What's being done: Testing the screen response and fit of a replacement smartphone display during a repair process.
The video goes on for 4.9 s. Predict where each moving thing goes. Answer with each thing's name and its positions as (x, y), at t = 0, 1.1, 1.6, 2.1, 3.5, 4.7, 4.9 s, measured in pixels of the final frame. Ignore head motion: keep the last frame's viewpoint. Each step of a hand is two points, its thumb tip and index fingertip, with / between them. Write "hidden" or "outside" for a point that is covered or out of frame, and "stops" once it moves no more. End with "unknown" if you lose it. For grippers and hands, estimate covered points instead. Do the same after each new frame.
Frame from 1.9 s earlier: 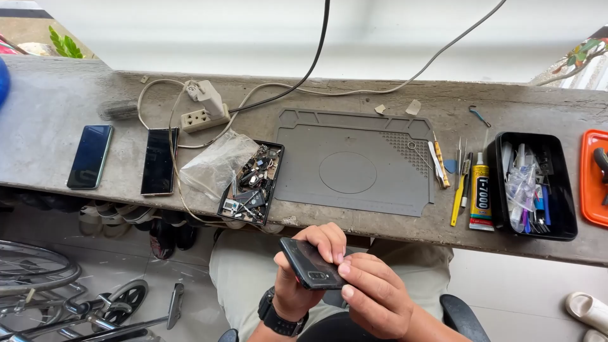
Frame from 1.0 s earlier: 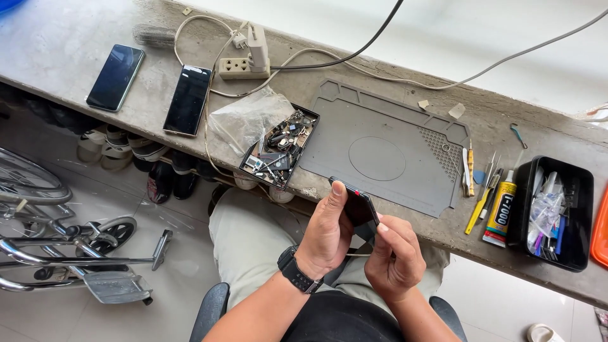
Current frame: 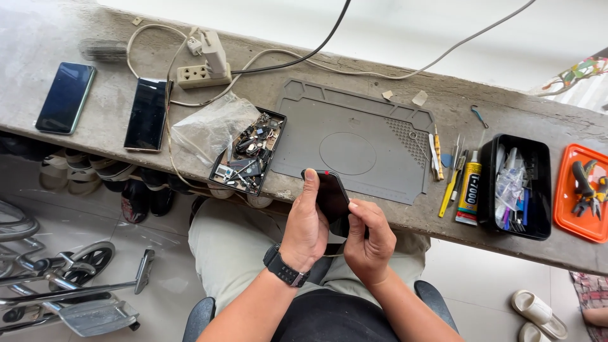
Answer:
left hand: (308, 171)/(331, 183) (306, 173)/(328, 179) (298, 164)/(318, 178) (296, 166)/(318, 174) (312, 178)/(316, 209) (315, 179)/(325, 201) (312, 177)/(306, 208)
right hand: (355, 215)/(351, 209) (349, 210)/(346, 202) (345, 207)/(341, 201) (342, 207)/(338, 202) (356, 221)/(356, 219) (351, 220)/(353, 218) (349, 220)/(350, 216)

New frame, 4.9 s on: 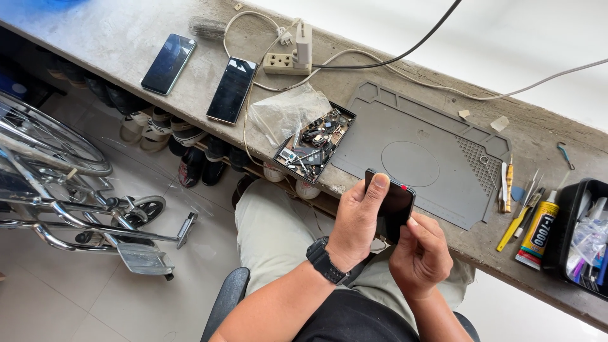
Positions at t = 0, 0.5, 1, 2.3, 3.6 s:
black smartphone with red tab: (393, 207) (386, 203) (397, 193) (385, 202) (390, 201)
left hand: (384, 176)/(368, 206) (374, 171)/(380, 188) (395, 161)/(402, 176) (369, 160)/(387, 174) (385, 162)/(397, 183)
right hand: (408, 227)/(411, 224) (419, 213)/(408, 194) (420, 206)/(416, 191) (407, 216)/(404, 199) (410, 215)/(404, 200)

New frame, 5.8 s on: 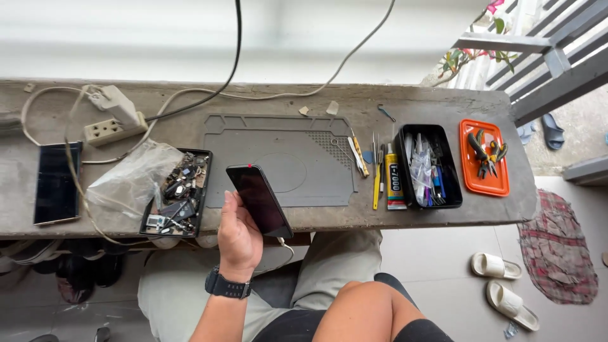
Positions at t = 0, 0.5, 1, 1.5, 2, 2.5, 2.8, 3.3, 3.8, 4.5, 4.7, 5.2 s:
black smartphone with red tab: (259, 200) (262, 200) (254, 202) (251, 198) (259, 190) (255, 189) (256, 190) (257, 190) (257, 189) (255, 191) (252, 201) (257, 213)
left hand: (225, 193)/(254, 183) (227, 194)/(253, 182) (223, 195)/(247, 177) (218, 188)/(244, 176) (230, 186)/(257, 177) (229, 186)/(248, 172) (228, 187)/(250, 174) (228, 188)/(249, 173) (229, 187)/(251, 171) (262, 199)/(252, 179) (272, 212)/(244, 190) (277, 231)/(239, 204)

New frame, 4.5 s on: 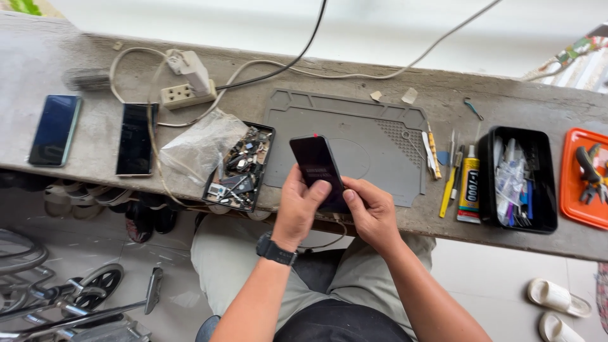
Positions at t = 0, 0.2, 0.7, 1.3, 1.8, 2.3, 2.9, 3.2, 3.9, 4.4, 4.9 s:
black smartphone with red tab: (318, 172) (315, 182) (319, 195) (324, 192) (307, 198) (281, 215) (299, 191) (310, 189) (319, 187) (323, 180) (324, 178)
left hand: (324, 182)/(316, 159) (334, 197)/(308, 170) (340, 218)/(307, 184) (338, 218)/(308, 181) (330, 231)/(311, 171) (279, 248)/(309, 180) (323, 207)/(303, 172) (335, 207)/(313, 173) (336, 203)/(327, 161) (339, 195)/(327, 165) (311, 174)/(321, 155)
right hand: (351, 189)/(339, 180) (348, 198)/(336, 188) (347, 212)/(334, 212) (350, 208)/(337, 209) (331, 237)/(329, 226) (313, 268)/(308, 238) (359, 186)/(351, 184) (351, 183)/(346, 180) (351, 188)/(345, 186) stops

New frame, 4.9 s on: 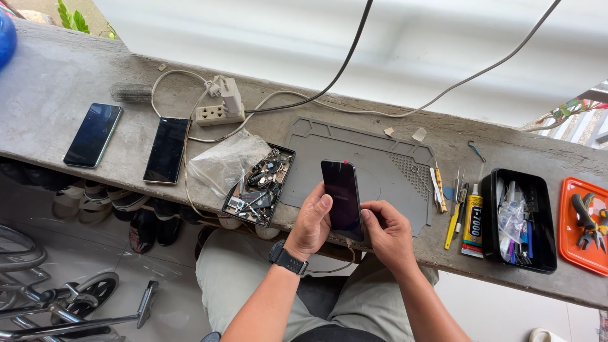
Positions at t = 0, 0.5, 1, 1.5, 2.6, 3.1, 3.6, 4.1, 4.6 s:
left hand: (331, 194)/(340, 178) (319, 188)/(337, 174) (317, 188)/(337, 173) (316, 189)/(336, 173) (306, 185)/(334, 172) stops
right hand: (366, 209)/(360, 207) (366, 209)/(361, 207) (366, 208)/(359, 207) (366, 208)/(359, 207) (373, 167)/(360, 157) (382, 158)/(373, 152) (414, 149)/(414, 156) (439, 144)/(439, 150) (406, 196)/(396, 185)

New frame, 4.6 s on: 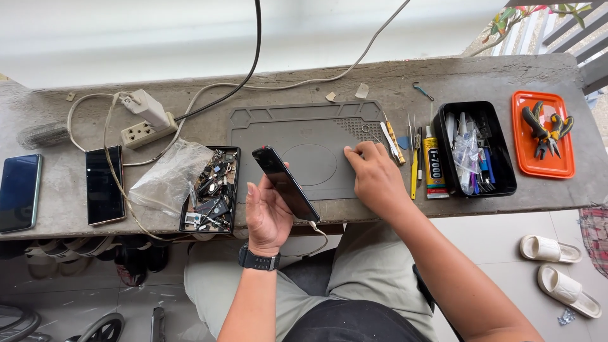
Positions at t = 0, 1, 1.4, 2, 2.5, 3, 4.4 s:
right hand: (360, 162)/(348, 153) (332, 157)/(334, 152) (321, 171)/(317, 169) (322, 169)/(318, 168) (322, 169)/(318, 168) (321, 170)/(318, 168) (358, 132)/(349, 129)

